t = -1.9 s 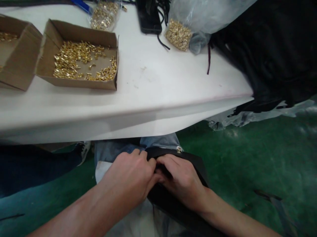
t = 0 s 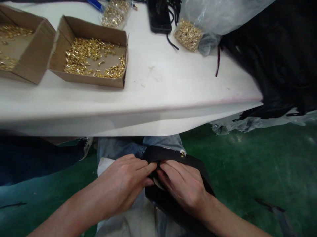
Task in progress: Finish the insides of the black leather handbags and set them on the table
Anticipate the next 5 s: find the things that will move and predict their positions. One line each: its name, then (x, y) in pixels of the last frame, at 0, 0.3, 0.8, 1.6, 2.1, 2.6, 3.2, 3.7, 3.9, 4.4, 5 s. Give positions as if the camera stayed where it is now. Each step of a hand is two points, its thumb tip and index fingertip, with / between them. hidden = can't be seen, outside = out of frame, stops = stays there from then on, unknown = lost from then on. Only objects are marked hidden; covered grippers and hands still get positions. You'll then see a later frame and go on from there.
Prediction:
black leather handbag with gold clasp: (179, 190) (176, 188) (173, 188) (175, 190) (191, 187) (161, 193) (146, 166) (139, 177) (139, 180) (121, 167) (113, 161)
left hand: (150, 178)/(157, 174) (146, 180)/(155, 171) (146, 184)/(144, 188) (149, 179)/(143, 168) outside/(208, 224) outside (174, 167)/(165, 153) (163, 149)/(158, 143) (168, 157)/(160, 149) (158, 148)/(158, 144) (146, 135)/(151, 137)
right hand: (161, 172)/(158, 169) (161, 174)/(156, 169) (157, 182)/(150, 172) (151, 171)/(154, 176) (161, 144)/(167, 155) unknown

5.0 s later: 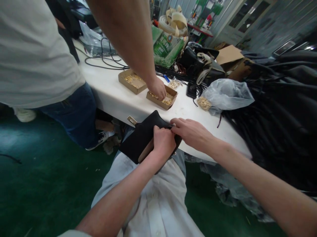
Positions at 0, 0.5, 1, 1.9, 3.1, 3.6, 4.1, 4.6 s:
black leather handbag with gold clasp: (148, 140) (147, 138) (155, 160) (162, 161) stops
left hand: (173, 133)/(173, 138) (170, 133)/(169, 137) (172, 159)/(170, 162) (180, 169)/(177, 173) (178, 168)/(177, 173) (177, 169)/(176, 173) (178, 172)/(177, 175) (176, 171)/(175, 174)
right hand: (180, 131)/(174, 133) (177, 129)/(175, 134) (180, 162)/(178, 167) (191, 172)/(188, 175) (190, 172)/(190, 173) (189, 174)/(187, 176) stops

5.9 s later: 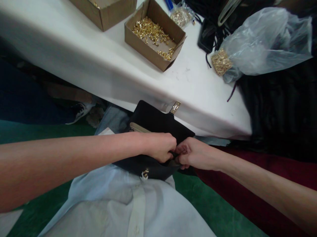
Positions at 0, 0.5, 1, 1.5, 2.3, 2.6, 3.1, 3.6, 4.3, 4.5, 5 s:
left hand: (171, 155)/(167, 157) (171, 156)/(167, 158) (172, 156)/(167, 155) (172, 156)/(169, 157) (172, 152)/(165, 157) (169, 154)/(167, 159) (172, 155)/(169, 161) (174, 157)/(167, 161) (177, 158)/(169, 161) (177, 157)/(168, 161) (178, 162)/(170, 163)
right hand: (182, 162)/(180, 166) (183, 163)/(179, 166) (183, 162)/(179, 165) (185, 164)/(178, 166) (184, 162)/(184, 162) (186, 160)/(184, 162) (186, 160)/(183, 162) (188, 160)/(185, 164) (188, 165)/(191, 164) (190, 165)/(190, 165) (190, 166)/(187, 166)

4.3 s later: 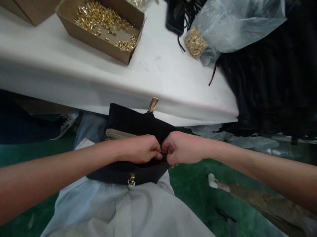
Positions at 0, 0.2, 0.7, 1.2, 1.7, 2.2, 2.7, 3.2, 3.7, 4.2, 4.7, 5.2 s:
black leather handbag with gold clasp: (134, 148) (133, 149) (135, 150) (136, 151) (142, 151) (143, 150) (142, 149) (144, 149) (144, 148) (145, 149) stops
left hand: (161, 157)/(152, 163) (160, 156)/(150, 163) (163, 161)/(154, 165) (164, 161)/(151, 161) (166, 167)/(156, 168) (166, 169)/(158, 168) (162, 163)/(162, 167) (163, 162)/(161, 163) (164, 162)/(161, 163) (166, 161)/(163, 162) (166, 163)/(161, 164) (164, 161)/(161, 163)
right hand: (172, 163)/(174, 161) (174, 162)/(173, 162) (174, 163)/(171, 165) (174, 165)/(171, 165) (176, 170)/(169, 170) (173, 170)/(170, 169) (174, 164)/(169, 165) (174, 164)/(170, 165) (174, 165)/(170, 165) (175, 163)/(170, 163) stops

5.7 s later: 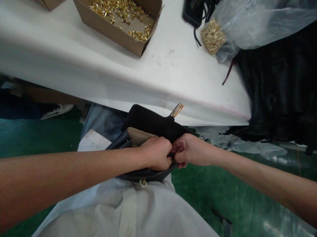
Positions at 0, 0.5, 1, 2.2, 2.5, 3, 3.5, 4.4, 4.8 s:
left hand: (172, 159)/(166, 159) (172, 160)/(166, 160) (167, 161)/(165, 158) (167, 161)/(164, 160) (168, 159)/(166, 157) (166, 160)/(162, 163) (166, 161)/(161, 162) (168, 161)/(165, 159) (165, 159)/(165, 161)

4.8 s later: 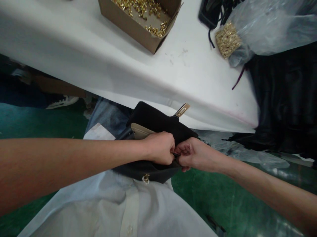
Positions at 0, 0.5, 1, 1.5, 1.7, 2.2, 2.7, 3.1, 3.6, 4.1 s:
black leather handbag with gold clasp: (153, 146) (153, 146) (155, 147) (152, 147) (152, 146) (148, 146) (151, 147) (151, 144) (165, 159) (168, 180)
left hand: (169, 158)/(169, 160) (169, 160)/(167, 162) (173, 160)/(169, 159) (170, 159)/(166, 160) (170, 161)/(167, 162) (169, 162)/(167, 163) (164, 156)/(166, 158) (178, 139)/(174, 142) outside/(205, 208) (146, 201)/(164, 185)
right hand: (182, 163)/(177, 164) (182, 164)/(177, 166) (182, 163)/(177, 164) (182, 164)/(177, 165) (182, 165)/(178, 166) (183, 163)/(181, 165) (184, 163)/(182, 164) (181, 164)/(180, 166) (196, 207)/(197, 215) (155, 193)/(170, 205)

